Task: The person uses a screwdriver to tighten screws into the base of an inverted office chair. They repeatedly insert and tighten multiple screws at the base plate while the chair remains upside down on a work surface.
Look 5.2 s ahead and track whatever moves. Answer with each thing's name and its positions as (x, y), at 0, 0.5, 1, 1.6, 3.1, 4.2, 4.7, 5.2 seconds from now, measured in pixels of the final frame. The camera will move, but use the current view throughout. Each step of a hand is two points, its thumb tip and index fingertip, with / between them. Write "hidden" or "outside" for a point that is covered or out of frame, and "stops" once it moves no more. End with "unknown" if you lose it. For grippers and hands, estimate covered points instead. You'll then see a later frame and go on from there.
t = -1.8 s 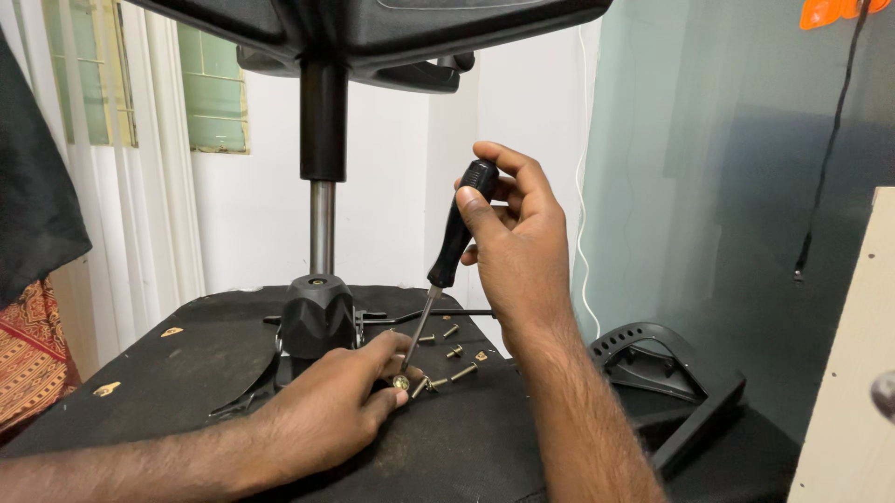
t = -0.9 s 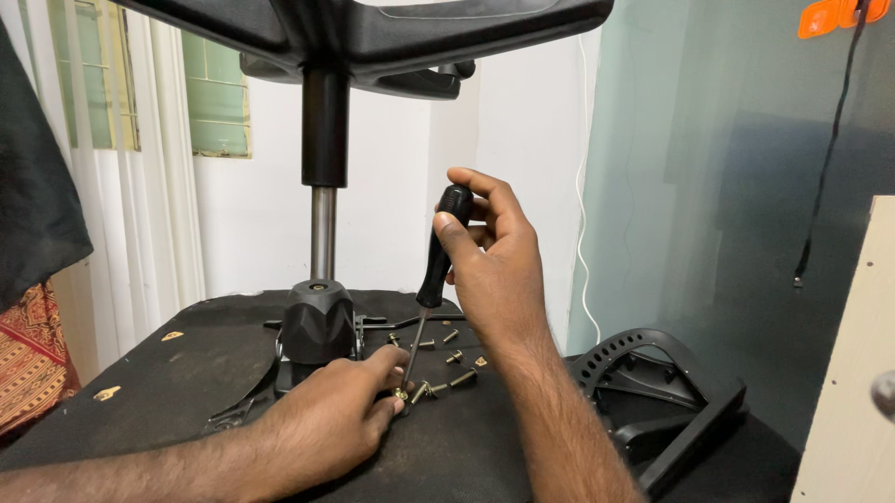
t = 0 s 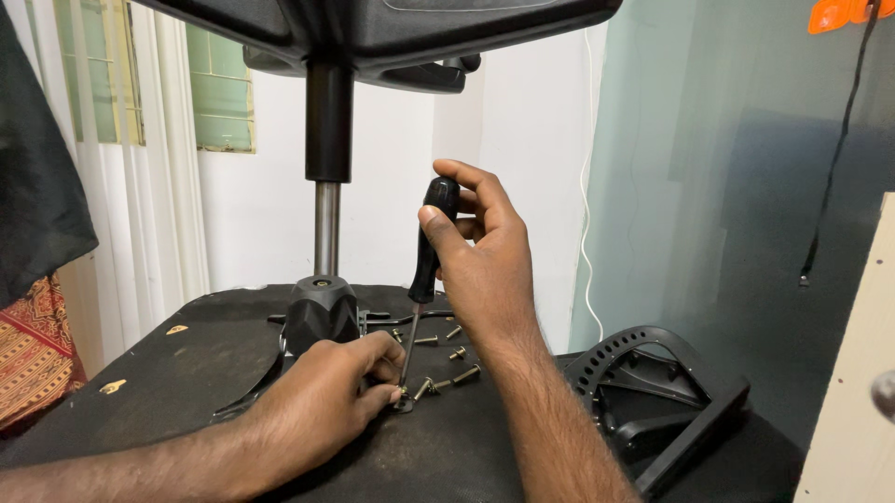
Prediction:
black-handled screwdriver: (424, 281) (424, 284) (418, 284) (408, 281) (401, 280) stops
left hand: (398, 398)/(394, 377) (402, 398)/(401, 374) (400, 339)/(406, 311) (427, 293)/(404, 266) (407, 275)/(401, 241) (396, 270)/(389, 222) (417, 279)/(397, 234) (398, 275)/(391, 229)
right hand: (428, 216)/(439, 171) (425, 217)/(433, 174) (424, 217)/(428, 175) (396, 220)/(414, 178) (390, 216)/(407, 174) (393, 212)/(394, 170) (381, 213)/(392, 176) (397, 223)/(395, 174)

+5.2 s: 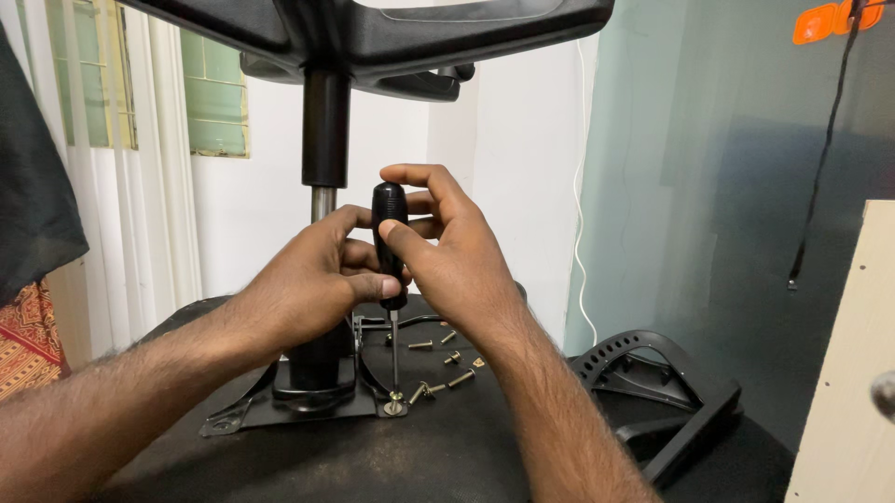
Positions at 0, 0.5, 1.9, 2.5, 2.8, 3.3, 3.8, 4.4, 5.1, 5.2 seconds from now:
left hand: (394, 279)/(387, 234) (401, 284)/(400, 245) (414, 281)/(388, 248) (403, 275)/(384, 236) (399, 274)/(383, 237) (407, 285)/(382, 248) (393, 274)/(380, 232) stops
right hand: (393, 228)/(391, 179) (384, 225)/(392, 179) (379, 234)/(394, 187) (385, 231)/(388, 183) (383, 226)/(391, 187) (368, 239)/(380, 189) (389, 230)/(385, 176) (389, 225)/(382, 177) stops

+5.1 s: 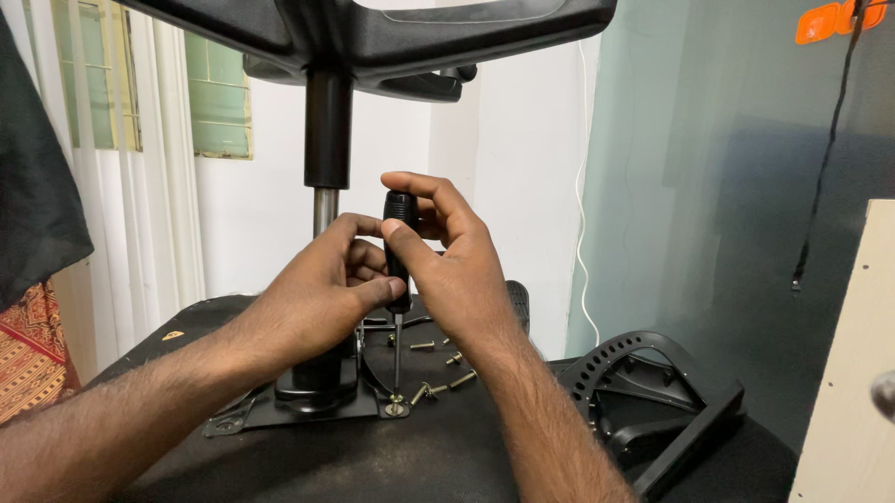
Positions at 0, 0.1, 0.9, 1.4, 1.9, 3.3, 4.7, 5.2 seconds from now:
right hand: (391, 227)/(387, 188) (398, 226)/(388, 184) (391, 227)/(392, 185) (391, 229)/(384, 184) (390, 233)/(383, 180) (371, 232)/(385, 191) (391, 235)/(389, 183) (390, 236)/(390, 184)

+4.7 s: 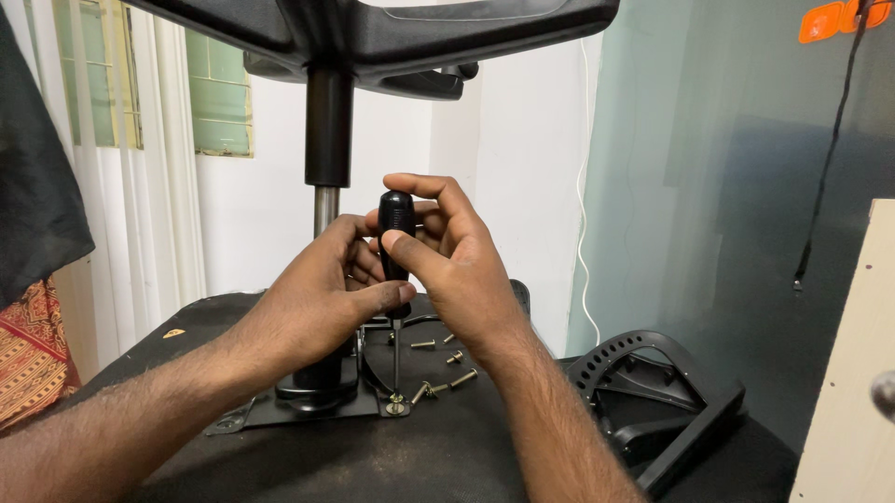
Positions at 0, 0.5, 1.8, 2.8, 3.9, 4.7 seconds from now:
left hand: (411, 285)/(385, 236) (409, 285)/(386, 238) (401, 288)/(392, 239) (405, 290)/(382, 242) (401, 287)/(392, 250) (400, 288)/(393, 258)

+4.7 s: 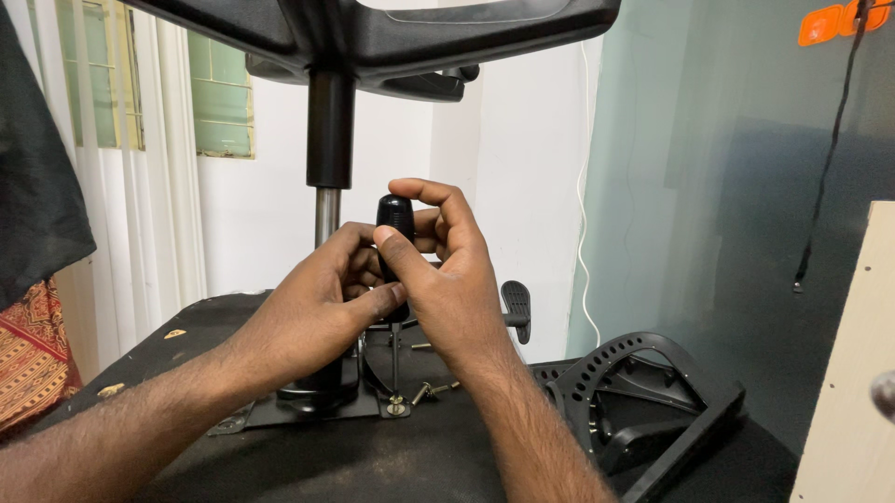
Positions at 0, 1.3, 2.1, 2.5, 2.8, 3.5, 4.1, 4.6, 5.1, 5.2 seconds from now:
left hand: (401, 288)/(394, 259) (410, 283)/(384, 240) (408, 277)/(387, 235) (393, 274)/(389, 227) (407, 273)/(384, 231) (388, 274)/(378, 233) (392, 279)/(381, 235) (386, 273)/(372, 223) (403, 279)/(378, 232) (400, 280)/(376, 226)
right hand: (386, 235)/(394, 194) (369, 222)/(387, 199) (372, 228)/(387, 197) (395, 223)/(385, 190) (378, 227)/(384, 196) (399, 223)/(387, 190) (381, 234)/(389, 218) (386, 242)/(384, 185) (367, 251)/(394, 201) (376, 231)/(390, 187)

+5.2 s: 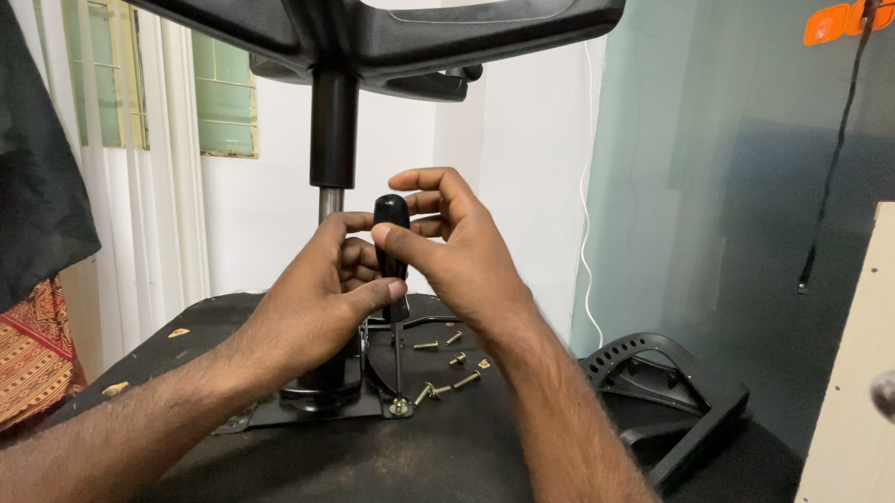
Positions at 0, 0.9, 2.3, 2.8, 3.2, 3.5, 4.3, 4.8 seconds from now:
right hand: (377, 230)/(391, 187) (393, 222)/(388, 196) (377, 221)/(393, 199) (381, 229)/(387, 199) (400, 229)/(392, 200) (393, 231)/(393, 200) (385, 227)/(396, 201) (405, 233)/(394, 200)

